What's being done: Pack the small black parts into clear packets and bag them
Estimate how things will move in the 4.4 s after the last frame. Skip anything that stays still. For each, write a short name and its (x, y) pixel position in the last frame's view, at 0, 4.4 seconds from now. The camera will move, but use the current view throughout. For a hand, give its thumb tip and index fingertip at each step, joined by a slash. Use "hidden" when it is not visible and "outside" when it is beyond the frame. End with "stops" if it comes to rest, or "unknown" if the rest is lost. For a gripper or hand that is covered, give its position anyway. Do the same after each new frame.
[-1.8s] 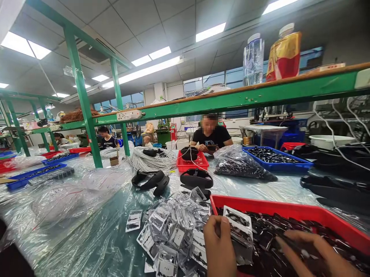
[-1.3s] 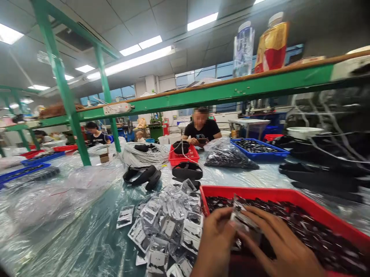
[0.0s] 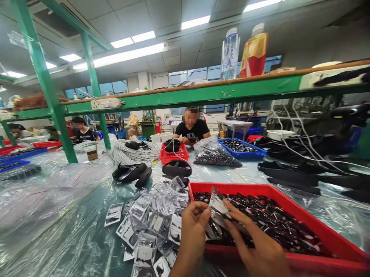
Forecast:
right hand: (231, 222)/(226, 211) outside

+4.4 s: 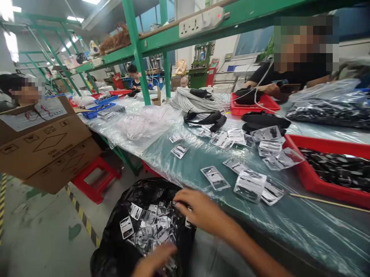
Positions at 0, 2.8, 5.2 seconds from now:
black plastic bag: (145, 229) hidden (152, 239)
right hand: (176, 205)/(171, 205) (157, 194)/(156, 173) (168, 245)/(170, 243)

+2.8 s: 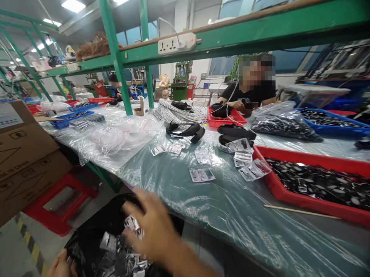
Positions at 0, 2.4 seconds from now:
pile of filled clear packets: (123, 250) (131, 265)
right hand: (133, 224)/(133, 195) outside

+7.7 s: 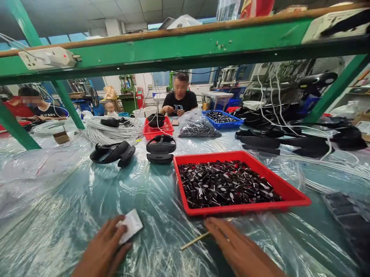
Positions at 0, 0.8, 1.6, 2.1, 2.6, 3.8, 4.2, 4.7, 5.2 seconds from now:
clear packet with white card: (130, 225) (161, 219) (159, 224) (154, 222) (155, 223) (173, 184) (207, 163) (203, 164) (199, 167)
thin wooden stick: (195, 241) (168, 177) (166, 187) (162, 192) (161, 190) (208, 257) hidden hidden hidden
left hand: (125, 243)/(128, 228) (164, 231)/(163, 210) (161, 242)/(158, 212) (160, 234)/(158, 218) (155, 238)/(153, 211) (170, 191)/(167, 179) (212, 167)/(206, 161) (200, 161)/(198, 160) (210, 171)/(205, 167)
right hand: (212, 244)/(199, 232) (159, 176)/(161, 194) (150, 186)/(155, 206) (146, 197)/(154, 218) (145, 188)/(148, 208) (219, 225)/(203, 208) (206, 167)/(200, 159) (210, 173)/(212, 156) (203, 175)/(203, 162)

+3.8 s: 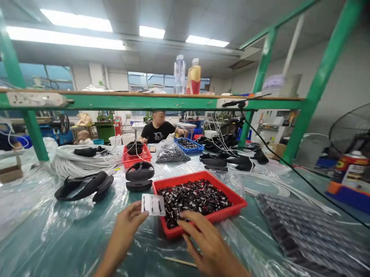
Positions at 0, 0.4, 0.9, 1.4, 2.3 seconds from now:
clear packet with white card: (153, 205) (178, 183) (175, 184) (173, 187) (171, 187)
left hand: (150, 210)/(147, 202) (181, 185)/(177, 182) (173, 182)/(172, 181) (180, 189)/(177, 186) (179, 190)/(175, 185)
right hand: (188, 232)/(176, 220) (177, 186)/(172, 180) (181, 191)/(181, 177) (175, 194)/(175, 183) (178, 193)/(177, 181)

